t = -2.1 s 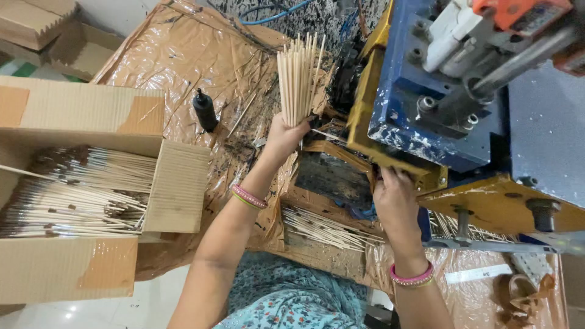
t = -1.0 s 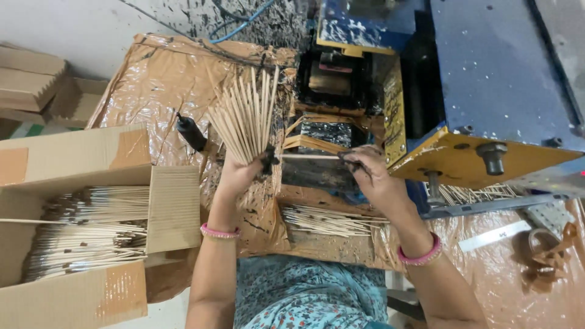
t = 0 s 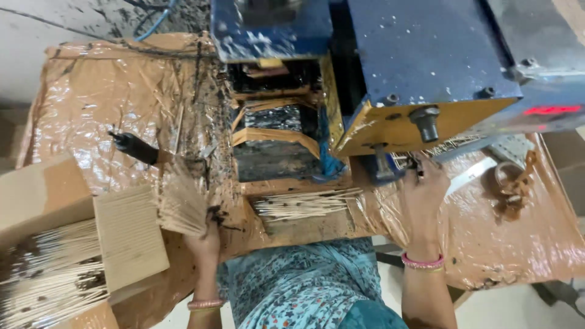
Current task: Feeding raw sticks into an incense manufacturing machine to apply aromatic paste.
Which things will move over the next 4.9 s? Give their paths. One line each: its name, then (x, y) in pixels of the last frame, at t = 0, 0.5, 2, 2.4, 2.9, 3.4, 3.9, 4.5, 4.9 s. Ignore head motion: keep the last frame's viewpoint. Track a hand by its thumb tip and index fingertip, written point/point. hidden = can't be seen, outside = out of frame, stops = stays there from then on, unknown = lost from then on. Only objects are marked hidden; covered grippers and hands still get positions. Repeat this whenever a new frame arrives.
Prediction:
bundle of thin wooden sticks: (185, 203) (189, 171) (191, 159) (183, 87) (173, 125) (255, 195) (186, 87) (177, 132) (221, 186)
thin wooden stick: hidden hidden (272, 174) (263, 116) (274, 128) hidden hidden hidden hidden
thin wooden stick: hidden hidden hidden hidden hidden (292, 200) (261, 118) (294, 126) hidden
left hand: (210, 217)/(204, 210) (212, 195)/(214, 179) (215, 191)/(218, 170) (218, 122)/(217, 120) (210, 147)/(214, 144) (244, 223)/(254, 208) (216, 125)/(217, 123) (205, 159)/(208, 146) (233, 208)/(233, 201)
right hand: (408, 167)/(410, 154) (310, 174)/(307, 164) (322, 170)/(317, 164) (315, 125)/(303, 113) (336, 137)/(330, 129) (330, 187)/(330, 169) (311, 126)/(296, 113) (352, 144)/(350, 148) (347, 180)/(348, 161)

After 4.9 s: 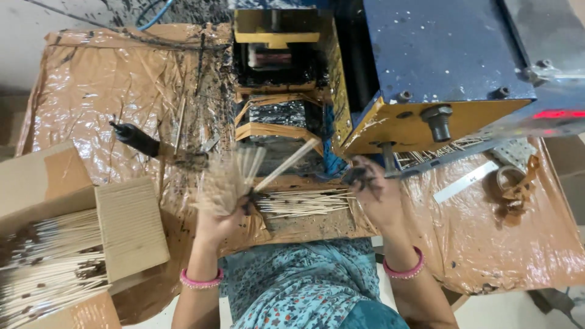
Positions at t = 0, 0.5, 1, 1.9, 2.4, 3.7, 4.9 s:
bundle of thin wooden sticks: (229, 185) (186, 89) (191, 109) (176, 110) (196, 83) (198, 77) (183, 132)
thin wooden stick: (286, 164) (265, 117) (268, 120) hidden hidden hidden hidden
thin wooden stick: hidden hidden hidden (266, 129) (251, 116) hidden hidden
left hand: (240, 207)/(241, 200) (222, 126)/(224, 117) (226, 135)/(230, 137) (214, 141)/(218, 129) (232, 120)/(231, 113) (229, 113)/(230, 110) (212, 163)/(213, 148)
right hand: (355, 182)/(356, 163) (318, 124)/(302, 119) (321, 126)/(312, 117) (306, 127)/(301, 126) (332, 131)/(332, 115) (326, 129)/(309, 111) (319, 154)/(314, 141)

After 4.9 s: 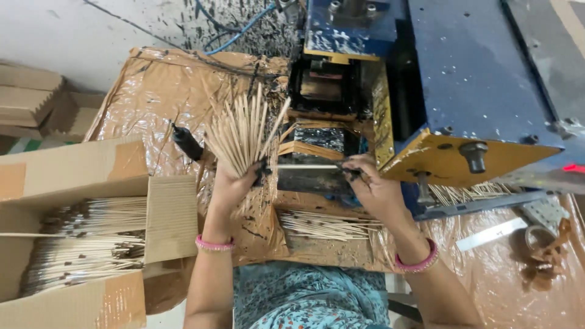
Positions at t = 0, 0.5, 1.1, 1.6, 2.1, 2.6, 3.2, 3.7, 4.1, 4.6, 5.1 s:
bundle of thin wooden sticks: (238, 138) (254, 97) (195, 178) (224, 135) (243, 102) (229, 119) (243, 96) (247, 96) (209, 195) (236, 151) (241, 90)
thin wooden stick: (305, 166) (297, 132) hidden hidden hidden hidden hidden hidden hidden hidden hidden
thin wooden stick: hidden hidden hidden (297, 163) (293, 137) (306, 149) (309, 133) (287, 129) hidden hidden hidden
thin wooden stick: hidden hidden hidden hidden hidden hidden hidden hidden hidden (300, 178) (289, 130)
left hand: (256, 169)/(259, 156) (275, 130)/(277, 125) (232, 193)/(232, 189) (251, 167)/(254, 161) (270, 134)/(271, 134) (259, 145)/(258, 148) (268, 131)/(267, 134) (268, 132)/(270, 133) (229, 212)/(225, 202) (254, 183)/(257, 165) (268, 125)/(269, 122)
right hand: (352, 177)/(350, 164) (360, 159)/(356, 147) (442, 195)/(457, 183) (344, 164)/(339, 153) (356, 161)/(354, 147) (358, 162)/(349, 151) (355, 158)/(347, 139) (355, 151)/(355, 136) (433, 197)/(435, 190) (347, 180)/(344, 168) (354, 159)/(347, 144)

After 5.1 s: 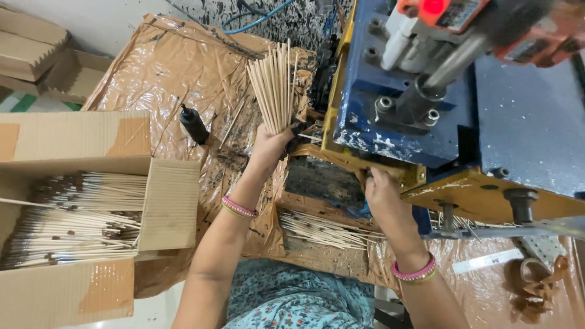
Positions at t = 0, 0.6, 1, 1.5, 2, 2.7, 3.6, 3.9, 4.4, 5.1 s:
bundle of thin wooden sticks: (272, 91) (219, 177) (272, 162) (281, 87) (246, 118) (274, 155) (309, 242) (274, 172) (270, 88) (219, 152)
thin wooden stick: hidden hidden (328, 197) (325, 136) (351, 153) hidden hidden hidden hidden hidden
thin wooden stick: hidden hidden hidden hidden hidden (334, 174) (334, 222) (327, 198) (326, 134) hidden
left hand: (294, 131)/(295, 128) (249, 195)/(252, 186) (282, 191)/(286, 171) (295, 129)/(296, 129) (266, 148)/(272, 144) (279, 180)/(285, 164) (284, 248)/(273, 238) (280, 199)/(281, 184) (287, 126)/(287, 128) (254, 173)/(258, 166)
right hand: (374, 177)/(369, 161) (458, 235)/(469, 223) (373, 208)/(374, 200) (376, 168)/(371, 152) (397, 184)/(399, 174) (360, 193)/(366, 164) (374, 257)/(373, 237) (376, 209)/(374, 200) (369, 167)/(363, 144) (451, 209)/(454, 204)

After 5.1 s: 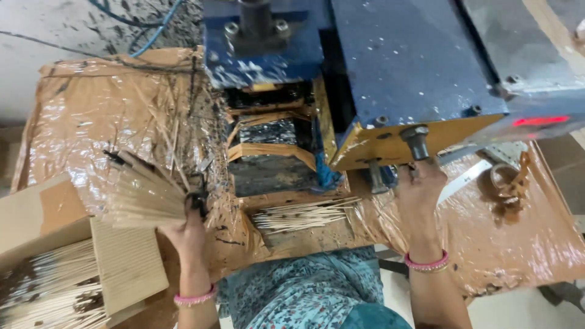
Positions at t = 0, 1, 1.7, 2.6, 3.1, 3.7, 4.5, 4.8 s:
bundle of thin wooden sticks: (149, 195) (194, 105) (186, 214) (187, 109) (158, 183) (170, 122) (172, 145) (184, 201)
thin wooden stick: hidden hidden (244, 177) (245, 137) hidden hidden hidden hidden
thin wooden stick: hidden hidden hidden hidden (189, 153) (250, 146) (288, 138) hidden
left hand: (197, 200)/(197, 192) (227, 138)/(228, 132) (225, 216)/(225, 205) (217, 142)/(218, 135) (199, 195)/(201, 189) (207, 159)/(212, 153) (207, 170)/(211, 163) (218, 214)/(220, 201)
right hand: (396, 166)/(398, 160) (323, 144)/(311, 128) (399, 174)/(404, 162) (319, 151)/(318, 143) (394, 169)/(396, 169) (304, 148)/(293, 142) (347, 155)/(343, 149) (390, 179)/(396, 164)

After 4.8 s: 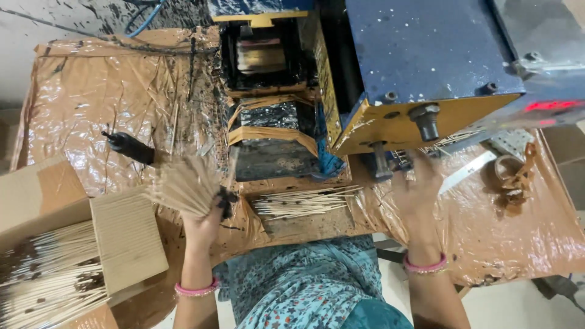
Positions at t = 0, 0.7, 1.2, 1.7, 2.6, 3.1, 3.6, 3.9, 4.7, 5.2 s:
bundle of thin wooden sticks: (186, 187) (189, 85) (165, 113) (262, 194) (182, 87) (175, 211) (165, 102) (185, 82) (247, 187) (169, 84)
thin wooden stick: hidden hidden hidden (304, 193) (263, 114) hidden hidden hidden hidden hidden
thin wooden stick: hidden hidden hidden hidden hidden hidden hidden hidden (282, 177) (240, 117)
left hand: (221, 201)/(222, 188) (216, 125)/(218, 120) (206, 141)/(210, 137) (244, 214)/(251, 204) (216, 120)/(218, 116) (207, 219)/(208, 209) (203, 133)/(206, 129) (217, 114)/(219, 112) (244, 207)/(244, 199) (200, 122)/(204, 116)
right hand: (397, 168)/(403, 152) (310, 134)/(296, 121) (329, 134)/(322, 128) (347, 185)/(343, 166) (318, 123)/(307, 112) (388, 172)/(395, 153) (301, 134)/(285, 128) (312, 130)/(300, 116) (363, 178)/(365, 159) (292, 128)/(275, 119)

